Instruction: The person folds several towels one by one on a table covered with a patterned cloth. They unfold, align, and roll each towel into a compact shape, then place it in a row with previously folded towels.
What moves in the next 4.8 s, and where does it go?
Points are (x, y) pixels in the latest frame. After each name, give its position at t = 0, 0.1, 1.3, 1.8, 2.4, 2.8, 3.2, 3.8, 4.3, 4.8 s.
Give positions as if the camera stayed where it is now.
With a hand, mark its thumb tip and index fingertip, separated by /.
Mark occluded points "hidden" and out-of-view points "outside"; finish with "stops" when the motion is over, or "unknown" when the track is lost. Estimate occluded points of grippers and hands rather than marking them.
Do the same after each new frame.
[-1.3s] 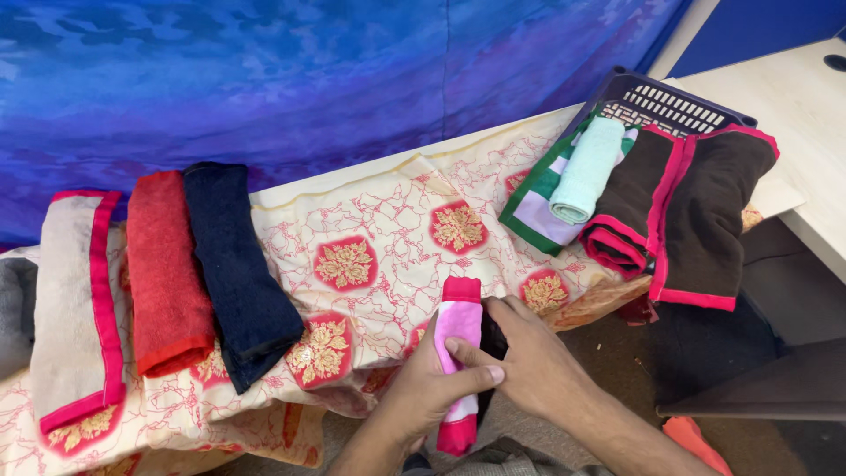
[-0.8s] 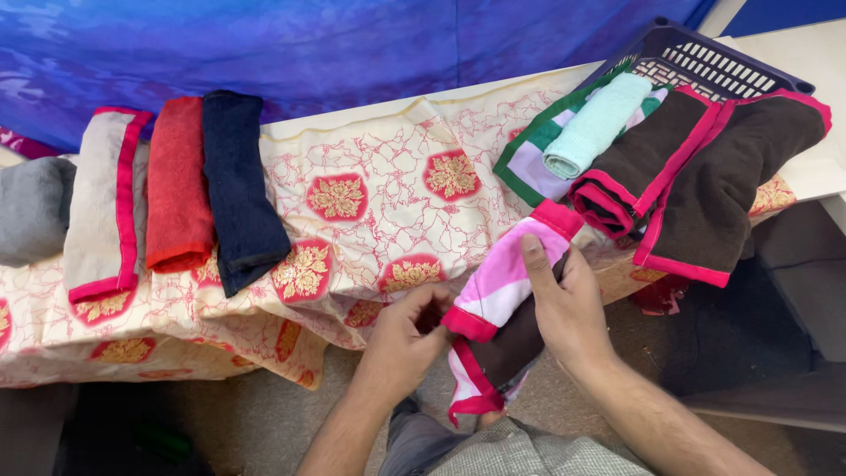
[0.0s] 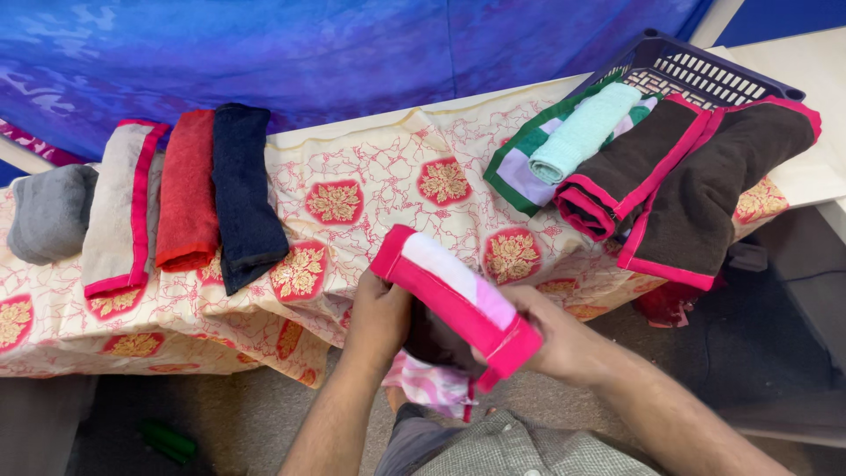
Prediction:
pink and white striped towel with red trim: (449, 315) (434, 316) (455, 295) (460, 279) (485, 301) (452, 211) (408, 255) (378, 263) (366, 163) (385, 201)
left hand: (407, 266)/(419, 258) (406, 260)/(420, 254) (459, 343)/(468, 320) (452, 259)/(460, 248) (472, 281)/(495, 264) (479, 301)/(497, 285) (434, 287)/(449, 283) (387, 286)/(404, 286) (352, 232)/(372, 228) (387, 273)/(394, 274)
right hand: (485, 346)/(465, 307) (505, 376)/(453, 328) (472, 279)/(486, 287) (530, 267)/(518, 280) (491, 200)/(461, 208) (469, 123)/(437, 129) (422, 186)/(408, 199) (380, 251)/(399, 196) (377, 105)/(401, 84) (443, 177)/(460, 165)

